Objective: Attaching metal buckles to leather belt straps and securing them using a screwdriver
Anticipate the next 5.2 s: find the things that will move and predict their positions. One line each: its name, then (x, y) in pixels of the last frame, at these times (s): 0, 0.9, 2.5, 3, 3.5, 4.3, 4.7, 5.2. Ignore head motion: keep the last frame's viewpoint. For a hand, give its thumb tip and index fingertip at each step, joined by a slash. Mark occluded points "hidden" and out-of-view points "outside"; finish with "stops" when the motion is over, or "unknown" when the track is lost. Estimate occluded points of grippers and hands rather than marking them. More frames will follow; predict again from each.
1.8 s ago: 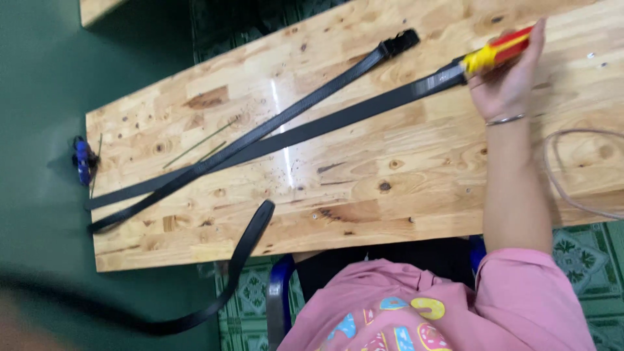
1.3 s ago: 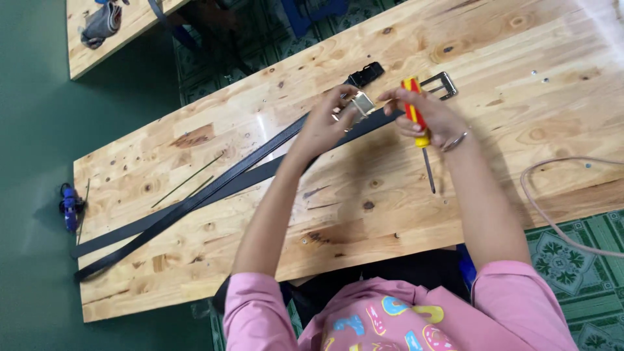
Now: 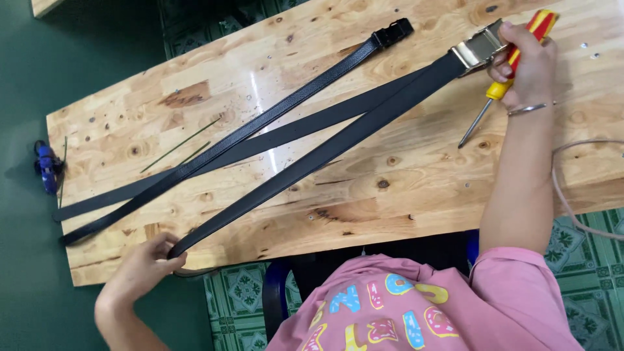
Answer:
red and yellow screwdriver: (501, 85) (514, 96) (509, 103) hidden hidden (400, 153) (394, 157) (414, 142)
smooth black leather belt strap: (252, 200) (265, 179) (255, 178) (238, 189) (232, 193) (146, 247) (186, 242) (198, 223)
gold metal clamp buckle: (480, 48) (476, 59) (462, 89) hidden hidden (351, 150) (347, 156) (359, 141)
left hand: (188, 257)/(186, 251) (82, 221)/(78, 196) (375, 146)/(365, 127) (266, 192)/(256, 173) (98, 248)/(97, 220) outside (47, 294)/(34, 264) (260, 194)/(263, 166)
right hand: (507, 24)/(511, 40) (501, 53)/(509, 52) (486, 74)/(496, 75) unknown

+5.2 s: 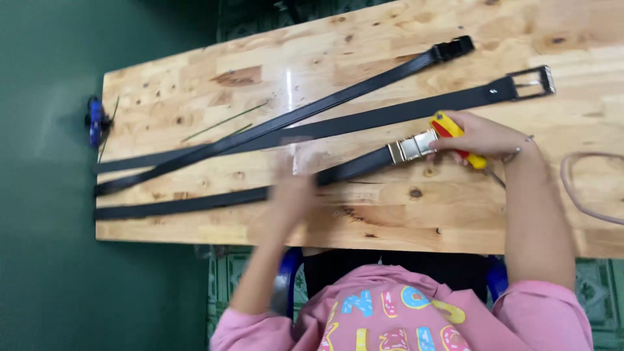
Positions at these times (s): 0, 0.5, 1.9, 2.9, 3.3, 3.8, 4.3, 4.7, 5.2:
red and yellow screwdriver: (472, 156) (506, 137) (509, 117) (456, 190) (449, 191) (453, 192) (449, 192) (444, 192) (442, 194)
smooth black leather belt strap: (244, 197) (260, 168) (257, 165) (259, 168) (258, 165) (256, 169) (254, 169) (249, 170) (242, 172)
gold metal clamp buckle: (413, 147) (445, 121) (438, 115) (444, 120) stops
left hand: (301, 183)/(309, 156) (433, 141)/(424, 111) (420, 125)/(418, 109) (425, 139)/(423, 111) stops
right hand: (426, 146)/(434, 139) (457, 120)/(467, 119) (525, 99)/(527, 99) (438, 196)/(440, 183) (444, 204)/(441, 192) (446, 205)/(445, 192) (441, 203)/(439, 186) (435, 211)/(424, 198) (436, 218)/(421, 204)

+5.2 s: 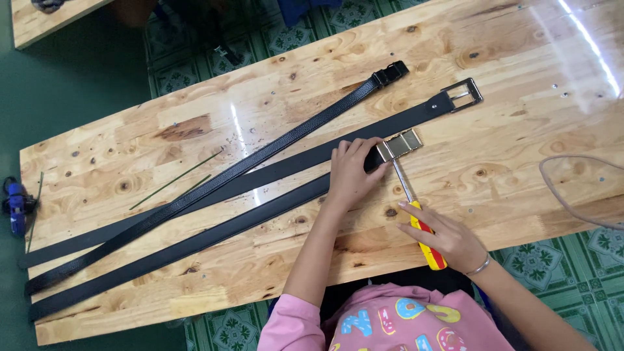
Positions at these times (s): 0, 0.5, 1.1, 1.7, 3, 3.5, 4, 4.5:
red and yellow screwdriver: (415, 213) (415, 212) (415, 213) (430, 213) (458, 163) (479, 143) (488, 144) (488, 144)
gold metal clamp buckle: (399, 145) (397, 145) (399, 145) (400, 149) (398, 150) (397, 150) (387, 153) (391, 154)
right hand: (416, 237)/(399, 227) (414, 237)/(399, 228) (414, 236)/(402, 230) (421, 232)/(414, 228) (456, 195)/(443, 178) (476, 167)/(460, 155) (385, 165)/(368, 136) (387, 169)/(377, 145)

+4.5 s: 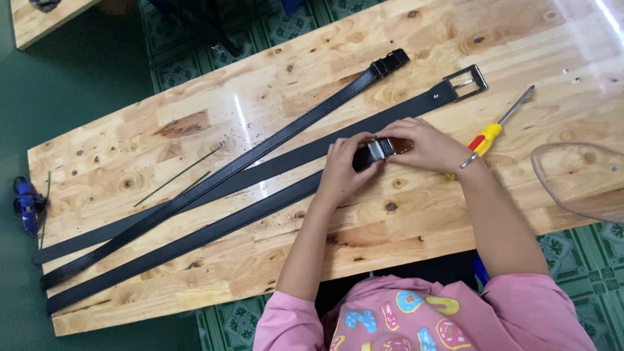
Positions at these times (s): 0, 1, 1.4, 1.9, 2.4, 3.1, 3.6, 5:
gold metal clamp buckle: (390, 147) (396, 143) (396, 149) (407, 116) (398, 128) (396, 136) stops
left hand: (380, 165)/(372, 136) (376, 173)/(373, 150) (372, 176)/(372, 154) (379, 173)/(368, 151) (379, 168)/(367, 148) (377, 164)/(367, 145) (377, 165)/(369, 146) (369, 153)/(360, 134)
right hand: (386, 164)/(376, 138) (400, 153)/(383, 134) (399, 157)/(379, 131) (411, 118)/(401, 96) (382, 153)/(375, 114) (376, 155)/(369, 115) (378, 154)/(371, 121) (387, 155)/(378, 119)

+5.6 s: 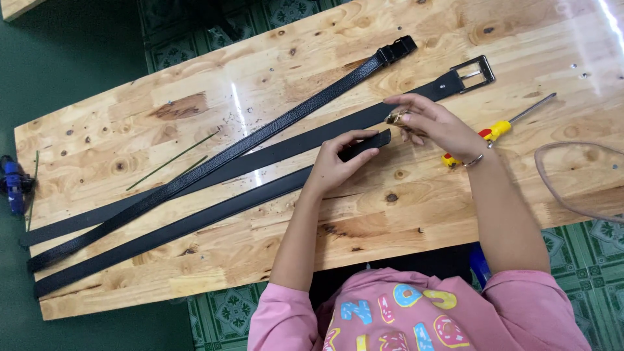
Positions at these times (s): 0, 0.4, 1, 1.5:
gold metal clamp buckle: (401, 119) (409, 135) (415, 141) (415, 142)
left hand: (377, 151)/(377, 131) (376, 161)/(375, 135) (384, 168)/(384, 141) (385, 169)/(386, 147)
right hand: (407, 121)/(391, 102) (404, 151)/(390, 104) (404, 161)/(390, 126) (409, 157)/(395, 139)

